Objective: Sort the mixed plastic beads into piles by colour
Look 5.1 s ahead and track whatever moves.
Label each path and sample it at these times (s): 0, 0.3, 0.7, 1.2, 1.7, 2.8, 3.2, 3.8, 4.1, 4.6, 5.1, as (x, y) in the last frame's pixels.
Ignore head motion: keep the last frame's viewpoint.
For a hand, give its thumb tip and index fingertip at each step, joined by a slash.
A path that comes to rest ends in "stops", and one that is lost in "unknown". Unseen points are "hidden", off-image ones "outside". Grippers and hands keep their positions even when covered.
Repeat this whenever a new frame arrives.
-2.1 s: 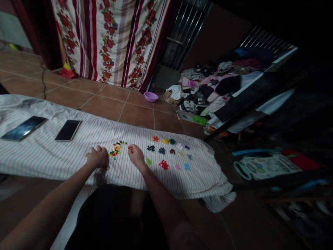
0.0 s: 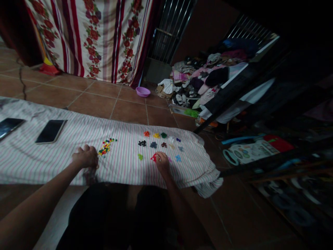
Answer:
small orange bead: hidden hidden hidden hidden (106, 151) (124, 145) (147, 135) (147, 135) hidden hidden hidden
right hand: (158, 156)/(154, 155) (159, 153)/(155, 151) (136, 154)/(132, 152) (108, 153)/(104, 151) (106, 153)/(104, 152) (123, 145)/(121, 144) (148, 137)/(146, 134) (149, 139)/(146, 135) (146, 138)/(142, 135) (115, 147)/(111, 147) (111, 151)/(108, 151)

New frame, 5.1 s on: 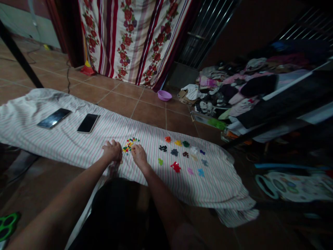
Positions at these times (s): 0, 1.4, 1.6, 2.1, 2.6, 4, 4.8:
pinch of small coloured beads: (133, 147) (165, 143) (173, 144) (179, 140) (177, 140) hidden hidden
right hand: (133, 150)/(130, 150) (164, 145)/(161, 142) (173, 145)/(169, 142) (180, 140)/(176, 138) (179, 142)/(175, 140) (139, 149)/(136, 147) (134, 147)/(134, 147)

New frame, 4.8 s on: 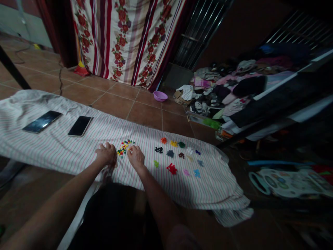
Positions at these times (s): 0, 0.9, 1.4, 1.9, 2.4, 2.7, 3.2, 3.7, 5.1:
pinch of small coloured beads: (130, 150) (141, 150) (163, 145) (178, 143) (178, 143) (178, 143) hidden hidden hidden
right hand: (130, 150)/(129, 150) (140, 149)/(138, 151) (161, 146)/(160, 145) (177, 145)/(175, 143) (179, 143)/(176, 141) (179, 143)/(175, 142) (169, 141)/(166, 139) (135, 150)/(131, 149) (132, 155)/(129, 151)

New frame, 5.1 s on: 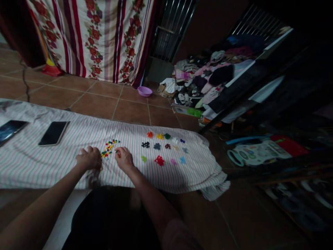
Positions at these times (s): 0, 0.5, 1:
pinch of small coloured beads: (117, 152) (149, 140) (170, 138)
right hand: (118, 154)/(115, 151) (148, 142)/(147, 139) (170, 138)/(168, 136)

